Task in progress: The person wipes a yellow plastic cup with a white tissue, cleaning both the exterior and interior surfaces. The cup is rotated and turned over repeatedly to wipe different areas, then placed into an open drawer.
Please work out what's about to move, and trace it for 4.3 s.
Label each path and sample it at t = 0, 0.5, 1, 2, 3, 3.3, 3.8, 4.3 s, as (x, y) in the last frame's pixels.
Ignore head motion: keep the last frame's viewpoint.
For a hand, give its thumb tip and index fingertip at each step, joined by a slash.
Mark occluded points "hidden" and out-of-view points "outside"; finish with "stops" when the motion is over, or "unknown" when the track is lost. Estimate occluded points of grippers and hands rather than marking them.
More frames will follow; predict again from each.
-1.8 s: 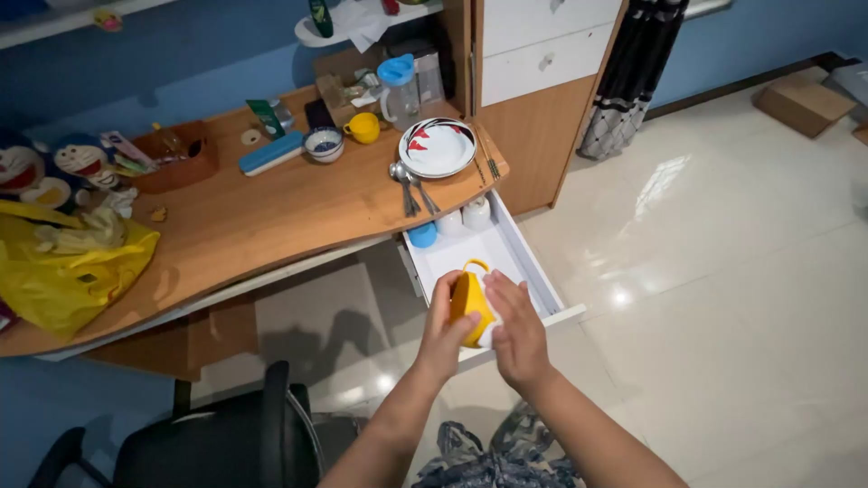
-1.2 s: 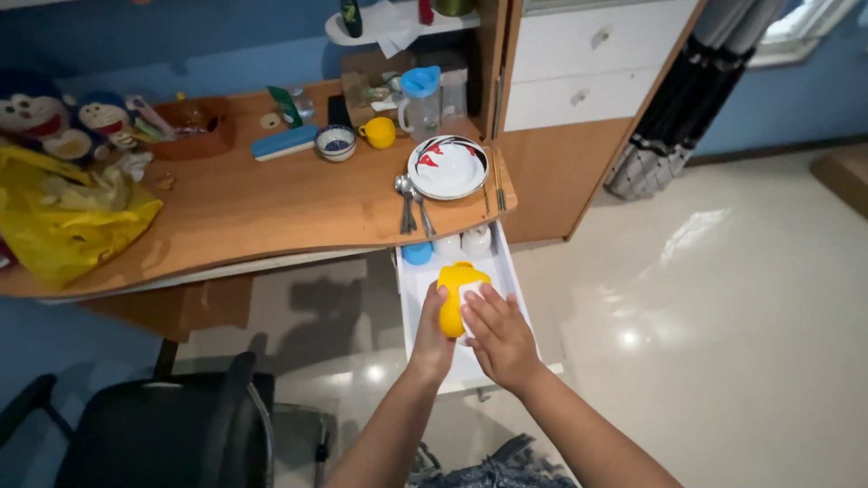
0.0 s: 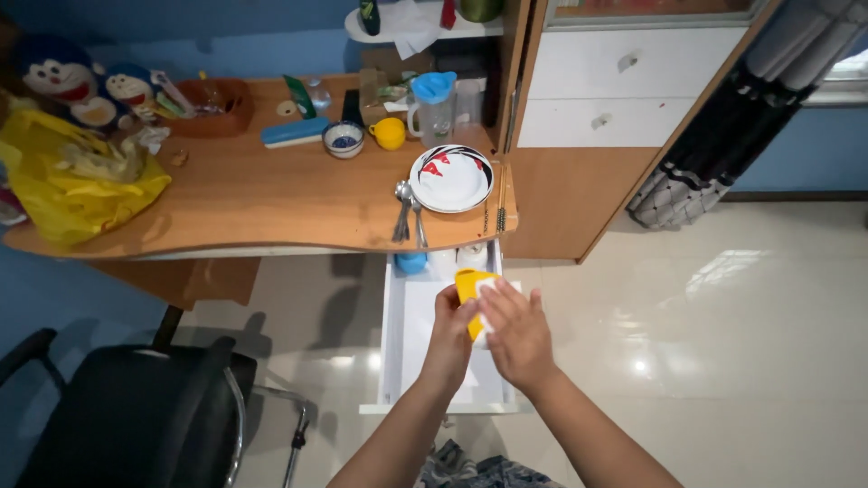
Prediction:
large yellow plastic cup: (473, 298) (439, 282) (432, 268) (458, 280) (481, 307) (480, 306) (446, 293) (418, 282)
white tissue: (488, 301) (442, 289) (431, 278) (475, 281) (504, 306) (503, 299) (462, 286) (414, 273)
left hand: (472, 298)/(463, 286) (425, 282)/(434, 268) (415, 266)/(428, 256) (463, 295)/(453, 253) (475, 314)/(465, 283) (475, 302)/(463, 277) (446, 300)/(430, 265) (415, 284)/(408, 260)
right hand: (487, 336)/(477, 298) (440, 314)/(433, 286) (422, 302)/(419, 278) (480, 292)/(468, 263) (510, 311)/(488, 288) (518, 297)/(482, 270) (478, 277)/(449, 253) (423, 273)/(410, 244)

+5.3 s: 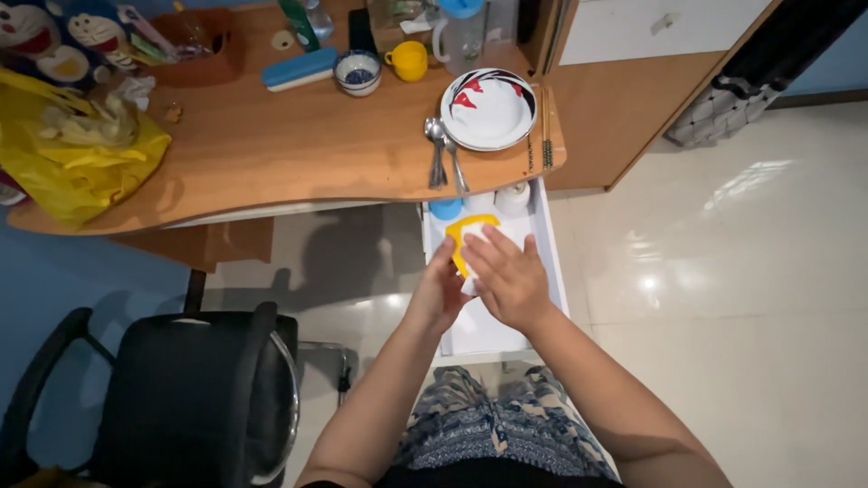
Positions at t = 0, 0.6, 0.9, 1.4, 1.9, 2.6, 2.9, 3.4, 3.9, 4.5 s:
large yellow plastic cup: (467, 241) (535, 231) (568, 256) (535, 257) (491, 262) (449, 271) (461, 271) (538, 277) (597, 266) (545, 246)
white tissue: (473, 252) (565, 245) (623, 249) (604, 275) (528, 276) (479, 283) (492, 288) (571, 296) (609, 232) (575, 247)
left hand: (446, 239)/(466, 243) (490, 234)/(540, 227) (526, 260)/(561, 233) (493, 270)/(521, 237) (459, 254)/(476, 233) (460, 278)/(436, 248) (473, 282)/(442, 248) (569, 299)/(518, 263) (627, 292)/(571, 255) (554, 281)/(511, 217)
right hand: (472, 280)/(460, 246) (567, 284)/(565, 228) (669, 260)/(592, 207) (631, 303)/(597, 229) (541, 312)/(518, 244) (490, 312)/(470, 246) (489, 328)/(490, 250) (621, 309)/(567, 233) (626, 255)/(604, 212) (567, 271)/(570, 208)

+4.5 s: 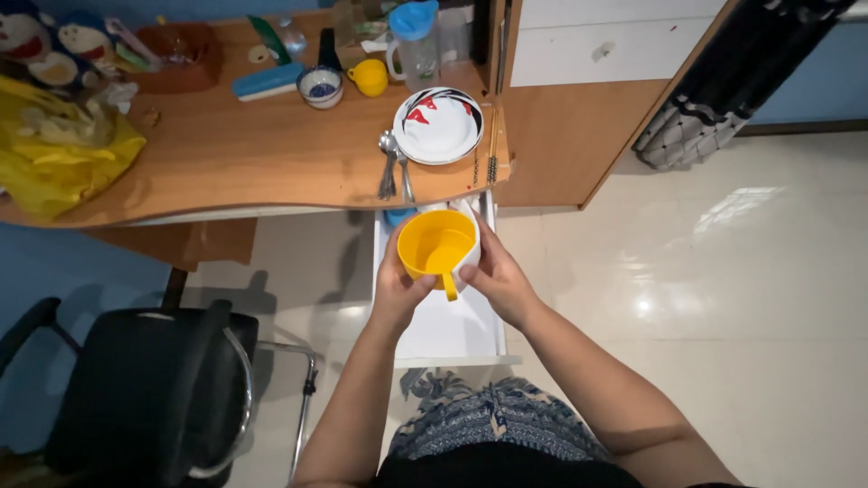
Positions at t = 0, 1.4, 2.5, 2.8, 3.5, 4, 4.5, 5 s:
large yellow plastic cup: (438, 245) (389, 243) (508, 237) (515, 240) (434, 214) (389, 215) (404, 228) (428, 221)
white tissue: (471, 248) (419, 247) (538, 234) (549, 240) (465, 206) (419, 213) (443, 223) (464, 215)
left hand: (441, 277)/(412, 217) (376, 271)/(367, 220) (522, 273)/(465, 222) (499, 272)/(475, 217) (436, 236)/(401, 198) (388, 247)/(364, 196) (408, 276)/(383, 193) (435, 262)/(410, 196)
right hand: (458, 269)/(472, 212) (425, 244)/(439, 200) (564, 234)/(529, 206) (566, 216)/(522, 197) (466, 226)/(467, 180) (417, 230)/(425, 189) (456, 212)/(435, 188) (467, 225)/(463, 196)

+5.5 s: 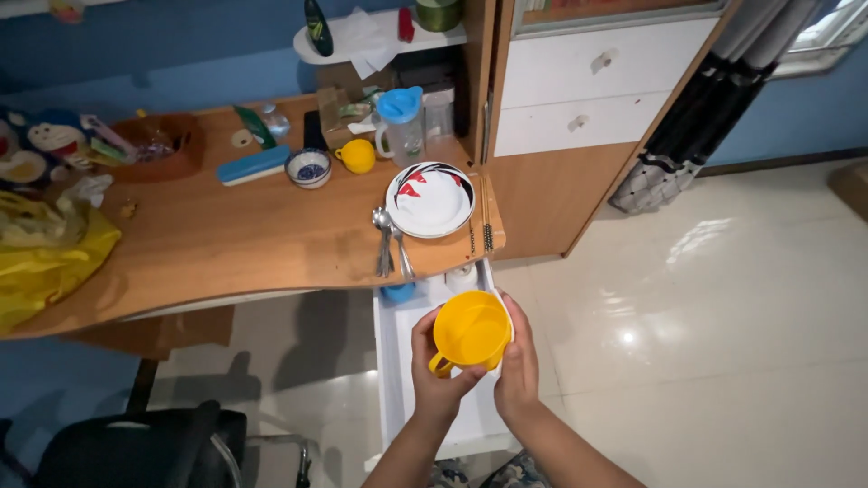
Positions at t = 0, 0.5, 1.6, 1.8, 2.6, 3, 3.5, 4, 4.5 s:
large yellow plastic cup: (472, 331) (518, 334) (513, 352) (500, 351) (411, 369) (410, 363) (406, 350) (444, 339) (471, 336)
white tissue: (509, 319) (548, 307) (537, 318) (531, 324) (445, 342) (441, 355) (432, 350) (479, 340) (511, 329)
left hand: (487, 367)/(443, 314) (526, 369)/(483, 312) (508, 379)/(481, 328) (482, 369)/(444, 325) (403, 398)/(400, 336) (393, 375)/(396, 330) (396, 360)/(393, 329) (426, 349)/(428, 324) (426, 351)/(460, 318)
right hand: (514, 342)/(504, 296) (568, 328)/(538, 290) (557, 321)/(515, 305) (552, 350)/(526, 309) (462, 360)/(440, 321) (454, 363)/(444, 319) (438, 377)/(439, 322) (491, 355)/(477, 303) (527, 355)/(499, 296)

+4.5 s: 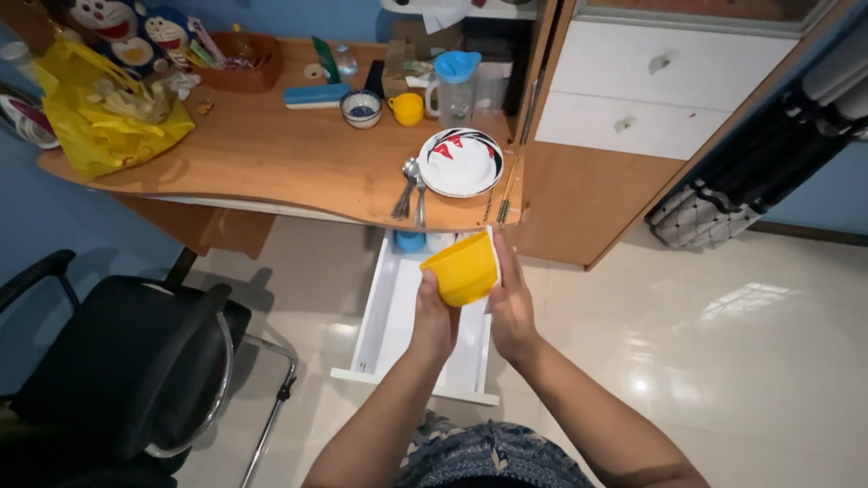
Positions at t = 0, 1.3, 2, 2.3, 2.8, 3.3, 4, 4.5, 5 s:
large yellow plastic cup: (462, 270) (387, 255) (371, 263) (375, 251) (415, 277) (460, 281) (467, 289) (428, 278) (372, 258)
white tissue: (494, 260) (399, 252) (377, 256) (373, 262) (438, 264) (494, 262) (500, 271) (456, 267) (384, 253)
left hand: (418, 266)/(459, 255) (344, 247)/(386, 240) (336, 261)/(380, 246) (342, 256)/(376, 239) (397, 298)/(421, 243) (467, 309)/(443, 252) (472, 323)/(451, 258) (430, 309)/(410, 250) (378, 287)/(358, 239)
right hand: (501, 285)/(493, 231) (395, 277)/(407, 223) (375, 279)/(393, 217) (367, 284)/(398, 227) (447, 273)/(438, 220) (516, 257)/(480, 223) (526, 276)/(488, 234) (471, 299)/(460, 233) (373, 293)/(408, 222)

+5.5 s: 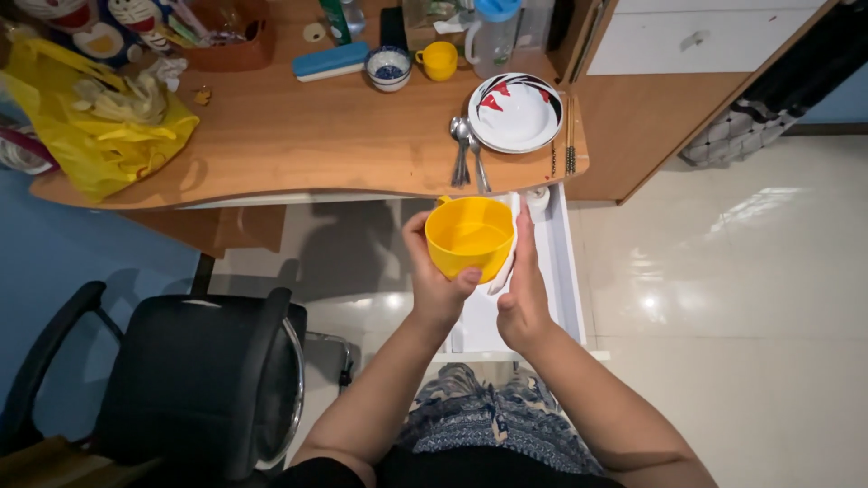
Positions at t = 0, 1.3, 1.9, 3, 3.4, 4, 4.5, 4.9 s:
large yellow plastic cup: (469, 237) (544, 229) (540, 245) (473, 245) (485, 253) (483, 274) (530, 266) (591, 256)
white tissue: (510, 248) (558, 284) (575, 265) (472, 282) (516, 277) (505, 280) (555, 285) (603, 290)
left hand: (478, 274)/(430, 215) (506, 218)/(525, 220) (514, 233)/(529, 237) (468, 241)/(460, 217) (468, 290)/(471, 229) (485, 267)/(497, 248) (532, 242)/(531, 225) (594, 254)/(590, 213)
right hand: (510, 304)/(523, 209) (550, 316)/(551, 255) (584, 268)/(561, 261) (464, 298)/(461, 280) (486, 287)/(487, 283) (509, 275)/(504, 273) (506, 308)/(514, 306) (582, 302)/(581, 301)

